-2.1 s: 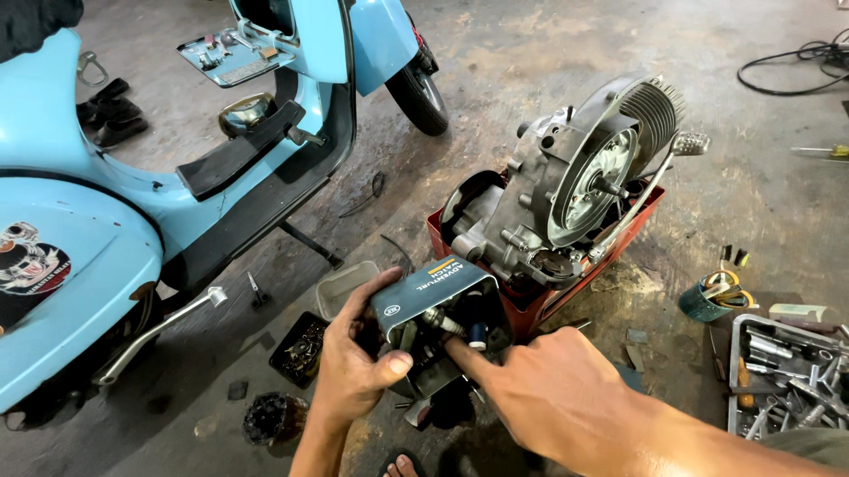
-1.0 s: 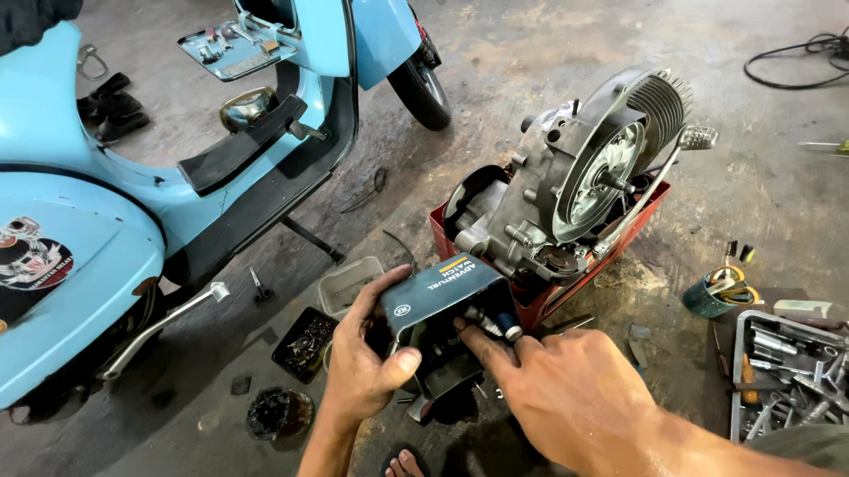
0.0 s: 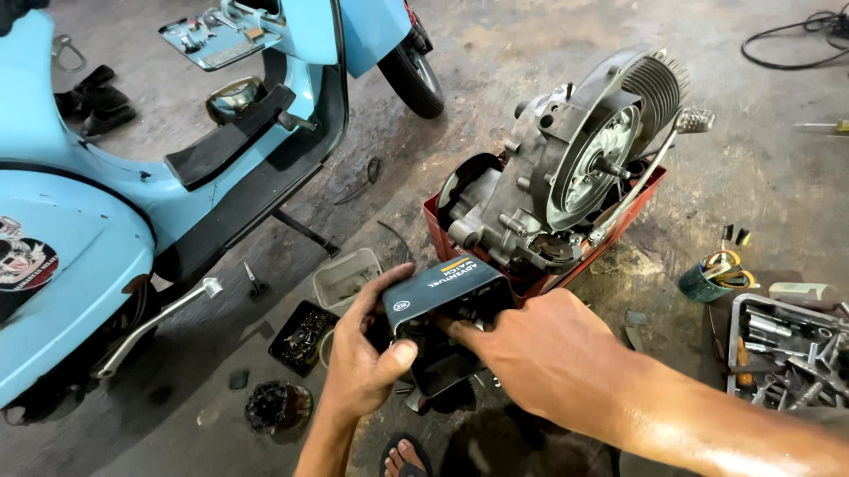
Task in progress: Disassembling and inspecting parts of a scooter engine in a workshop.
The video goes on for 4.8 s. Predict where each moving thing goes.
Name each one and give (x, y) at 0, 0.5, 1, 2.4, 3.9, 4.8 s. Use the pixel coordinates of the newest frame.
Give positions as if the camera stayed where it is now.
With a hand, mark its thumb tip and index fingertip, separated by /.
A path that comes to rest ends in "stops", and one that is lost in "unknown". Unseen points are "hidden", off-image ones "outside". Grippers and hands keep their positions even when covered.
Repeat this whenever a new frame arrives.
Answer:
small dark bolt: hidden hidden hidden (486, 314) (479, 334) (480, 333)
left hand: (411, 345)/(410, 270) (409, 342)/(411, 270) (419, 344)/(417, 273) (403, 337)/(404, 268) (384, 350)/(404, 265) (390, 353)/(403, 267)
right hand: (513, 342)/(432, 307) (509, 349)/(460, 324) (473, 344)/(479, 349) (490, 325)/(480, 312) (494, 343)/(487, 334) (500, 340)/(491, 334)

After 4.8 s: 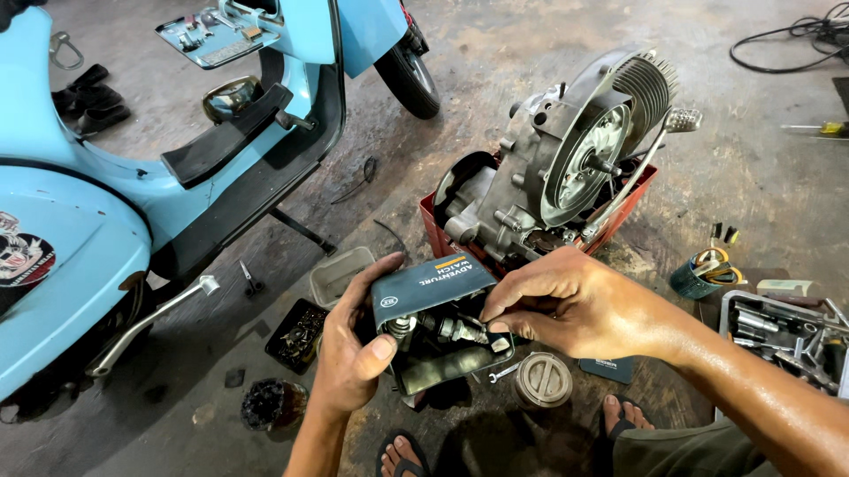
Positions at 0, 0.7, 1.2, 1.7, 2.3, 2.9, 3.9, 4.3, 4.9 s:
teal metal parts tin: (440, 321) (445, 319) (508, 345) (557, 379) stops
small dark bolt: (475, 322) (482, 320) (543, 335) (565, 346) (544, 349) (542, 332) (463, 294) (466, 282) (551, 257)
ignition coil with black cable: hidden hidden (407, 334) (407, 334) (407, 334) (396, 328) (406, 317) (402, 290) (472, 216)
left hand: (388, 340)/(400, 260) (399, 336)/(405, 262) (478, 329)/(475, 318) (532, 357)/(523, 362) (516, 348)/(510, 359) (402, 327)/(392, 335) (387, 302)/(380, 305) (378, 268)/(378, 264) (451, 188)/(444, 186)
right hand: (494, 328)/(485, 323) (500, 321)/(493, 318) (555, 329)/(540, 325) (568, 345)/(567, 346) (546, 348)/(547, 352) (556, 333)/(552, 335) (471, 297)/(466, 288) (470, 284)/(466, 277) (553, 257)/(548, 246)

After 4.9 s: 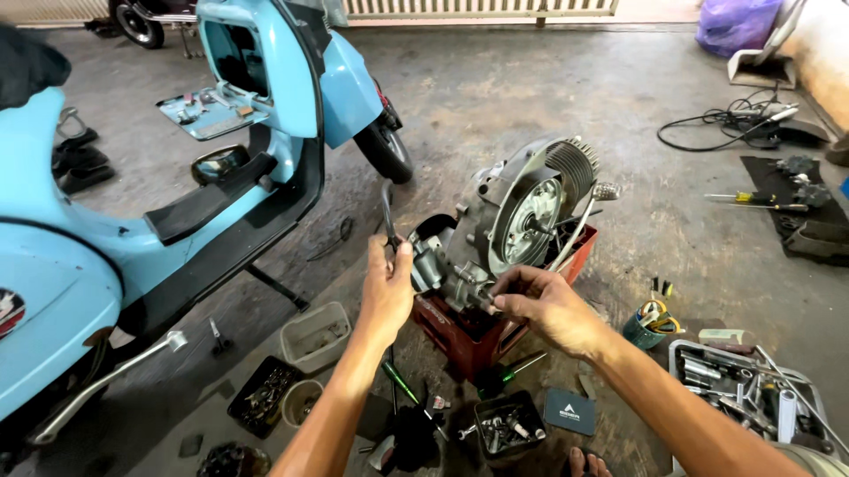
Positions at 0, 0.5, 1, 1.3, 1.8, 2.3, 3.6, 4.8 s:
small dark bolt: (488, 302) (528, 234) (504, 237) (510, 234) (502, 231) (495, 235) (491, 236) hidden
ignition coil with black cable: (421, 268) (454, 225) (468, 227) (473, 229) (484, 230) (478, 233) (455, 226) (460, 226)
left hand: (406, 245)/(402, 244) (439, 206)/(443, 207) (468, 234)/(451, 212) (469, 227)/(463, 212) (480, 227)/(476, 211) (471, 233)/(468, 216) (454, 231)/(450, 217) (466, 230)/(462, 214)
right hand: (490, 302)/(487, 293) (531, 241)/(531, 230) (508, 242)/(504, 231) (513, 239)/(513, 231) (507, 236)/(509, 229) (498, 240)/(498, 231) (494, 242)/(493, 233) (499, 240)/(503, 231)

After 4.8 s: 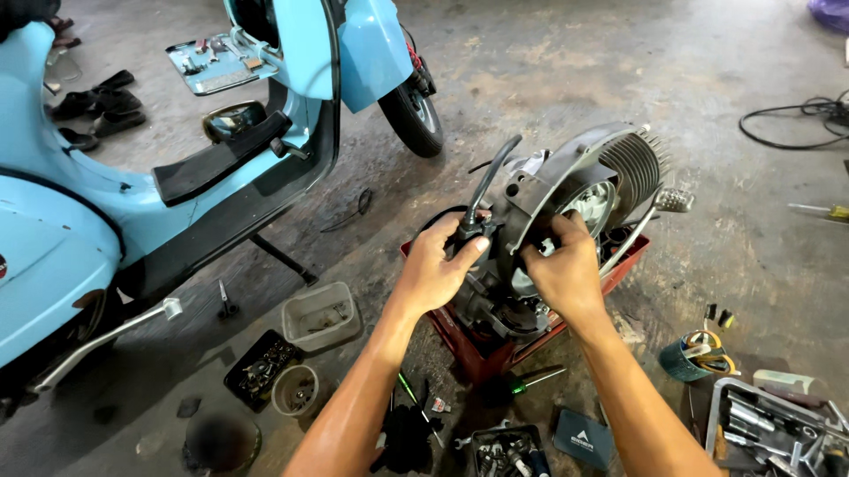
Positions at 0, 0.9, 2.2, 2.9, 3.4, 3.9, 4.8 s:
ignition coil with black cable: (475, 236) (479, 243) (492, 245) (492, 243) (502, 247) (498, 247) (493, 245)
left hand: (486, 237)/(483, 214) (487, 239)/(486, 217) (495, 235)/(492, 221) (496, 234)/(492, 217) (512, 231)/(507, 220) (500, 233)/(497, 220) (497, 235)/(494, 220)
right hand: (528, 249)/(534, 238) (578, 265)/(596, 238) (557, 263)/(556, 258) (546, 275)/(562, 250) (558, 271)/(563, 261) (539, 263)/(542, 263) (513, 259)/(528, 252)

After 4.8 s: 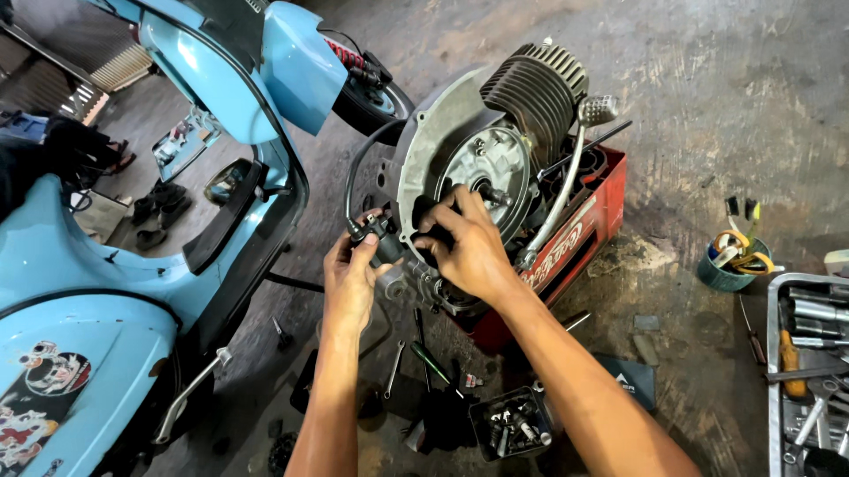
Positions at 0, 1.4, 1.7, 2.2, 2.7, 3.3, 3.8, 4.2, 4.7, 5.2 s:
round clear plastic jar of washers: (322, 404) (322, 404) (322, 404) (322, 404) (322, 404) (322, 404) (322, 404) (322, 404) (326, 417) (204, 440)
left hand: (377, 232)/(378, 217) (381, 233)/(384, 211) (385, 234)/(390, 211) (383, 237)/(387, 213) (373, 234)/(378, 217) (338, 248)/(358, 217) (229, 373)/(243, 348) (306, 405)/(307, 408) (295, 433)/(315, 434) (160, 413)/(223, 388)
right hand: (417, 244)/(427, 233) (415, 235)/(421, 238) (416, 234)/(421, 234) (417, 238)/(418, 230) (416, 239)/(417, 229) (455, 224)/(436, 209) (294, 351)/(287, 348) (335, 384)/(356, 374) (340, 415)/(345, 408) (223, 444)/(218, 407)

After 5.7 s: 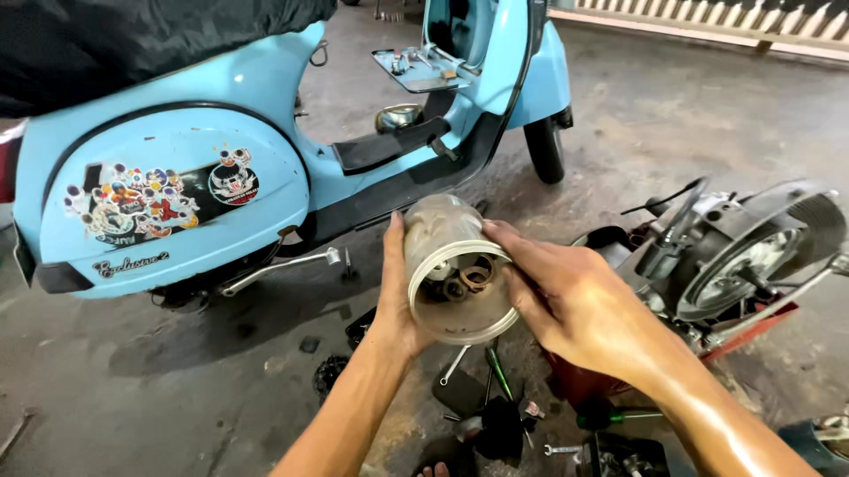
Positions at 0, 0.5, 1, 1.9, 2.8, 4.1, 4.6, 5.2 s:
round clear plastic jar of washers: (455, 272) (459, 283) (517, 307) (593, 370) (567, 357) (570, 360) stops
left hand: (396, 214)/(478, 235) (405, 259)/(459, 267) (477, 308)/(470, 278) (601, 371)/(566, 323) (547, 340)/(537, 324) (548, 348)/(539, 326) (542, 355)/(534, 332) (536, 360)/(533, 333)
right hand: (504, 279)/(484, 219) (493, 271)/(489, 241) (551, 287)/(543, 272) (680, 436)/(673, 394) (549, 453)/(559, 390) (534, 440)/(577, 355) (559, 453)/(559, 377) (583, 450)/(561, 395)

